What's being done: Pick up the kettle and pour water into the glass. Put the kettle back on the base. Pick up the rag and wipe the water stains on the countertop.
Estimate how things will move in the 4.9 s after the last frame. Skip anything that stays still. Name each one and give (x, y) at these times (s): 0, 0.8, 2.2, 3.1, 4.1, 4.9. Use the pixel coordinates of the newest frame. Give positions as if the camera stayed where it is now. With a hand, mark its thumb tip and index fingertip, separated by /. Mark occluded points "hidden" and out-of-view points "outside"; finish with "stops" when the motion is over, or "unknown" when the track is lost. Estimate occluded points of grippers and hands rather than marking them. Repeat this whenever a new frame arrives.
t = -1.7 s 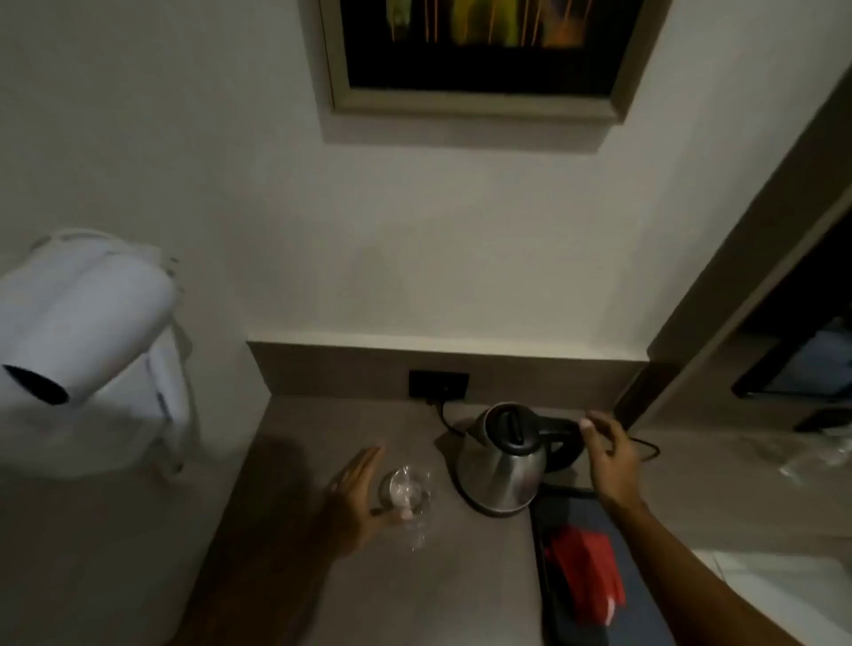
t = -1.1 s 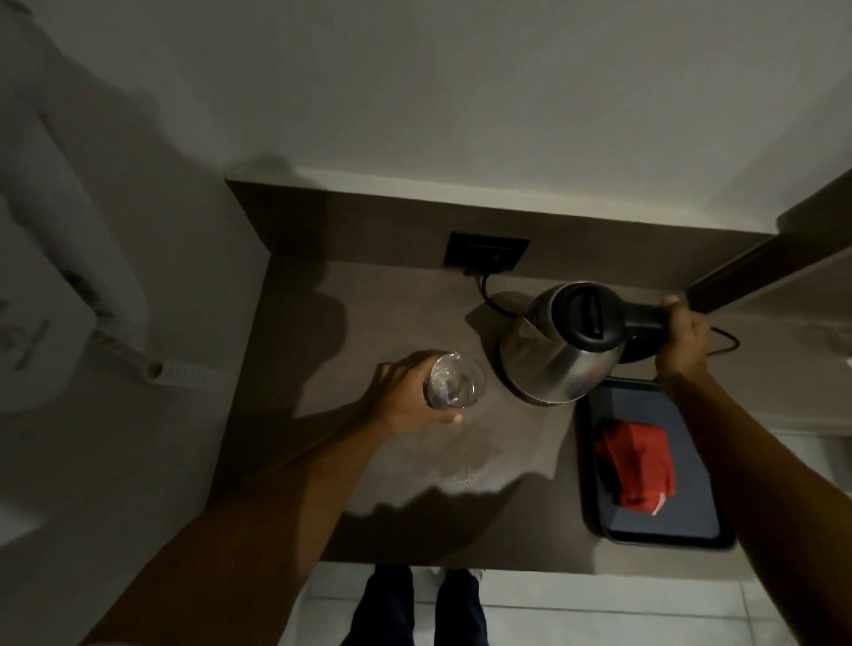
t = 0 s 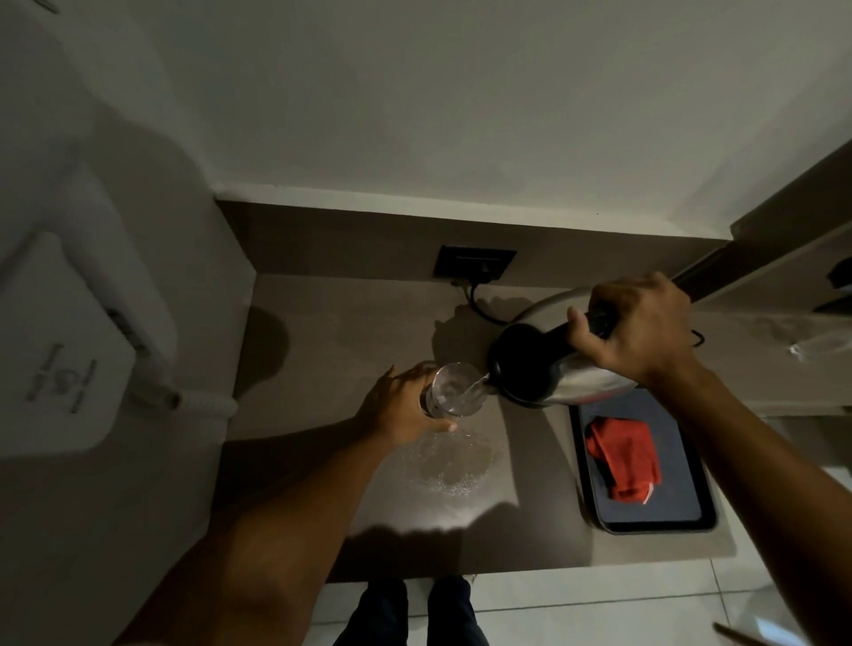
stainless steel electric kettle: (566, 352) (589, 338) (558, 353) (563, 346) stops
red rag: (624, 458) (624, 458) (624, 458) (624, 458) (611, 439) (563, 438)
right hand: (575, 301)/(604, 326) (584, 279)/(630, 303) (580, 291)/(607, 324) (660, 308)/(643, 322) (606, 435)/(628, 406) (557, 447)/(570, 429)

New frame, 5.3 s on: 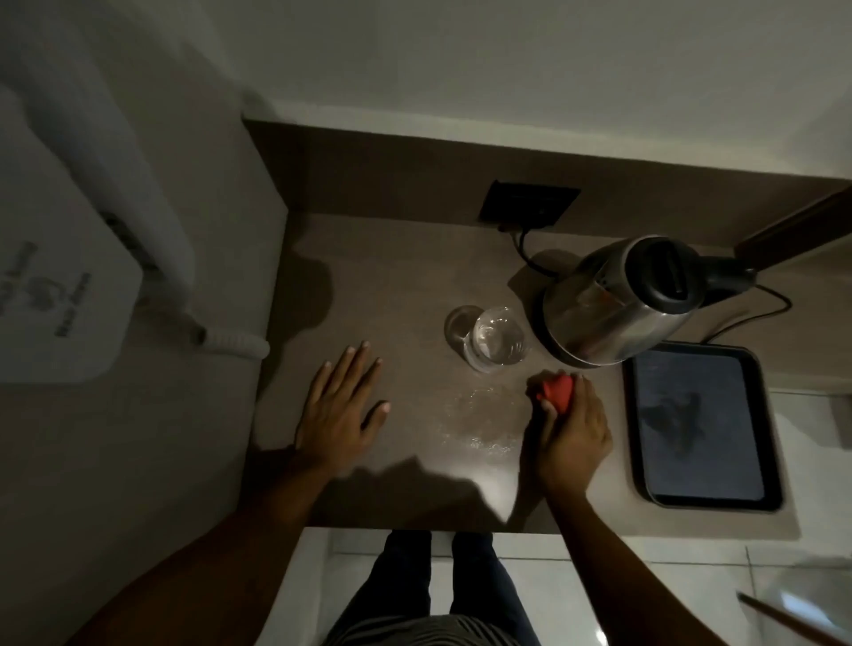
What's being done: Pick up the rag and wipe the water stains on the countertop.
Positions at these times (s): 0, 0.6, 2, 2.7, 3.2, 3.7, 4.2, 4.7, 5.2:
red rag: (556, 393) (488, 428) (553, 407) (540, 405) (379, 467) (438, 436) (558, 405) (434, 498) (397, 517)
left hand: (384, 401)/(373, 360) (370, 399)/(370, 362) (360, 430)/(349, 392) stops
right hand: (549, 402)/(579, 381) (499, 434)/(488, 413) (552, 416)/(574, 396) (544, 433)/(555, 392) (382, 475)/(384, 447) (439, 456)/(445, 426) (562, 413)/(576, 387) (438, 484)/(419, 491) (400, 515)/(389, 497)

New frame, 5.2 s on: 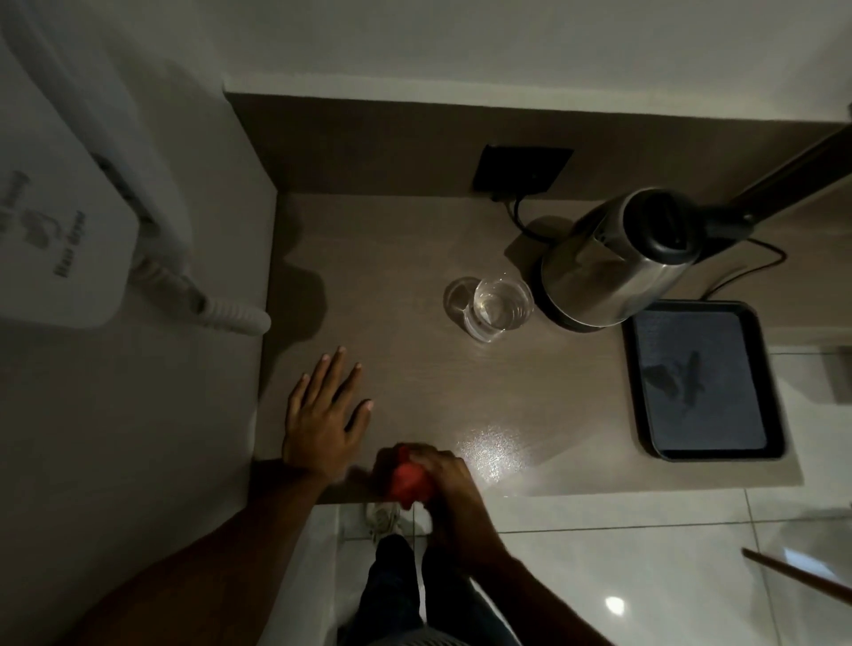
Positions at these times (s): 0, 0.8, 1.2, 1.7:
red rag: (411, 481) (526, 409) (448, 446) (691, 390)
right hand: (414, 481)/(401, 465) (532, 407)/(508, 406) (457, 444)/(445, 444) (697, 398)/(709, 380)

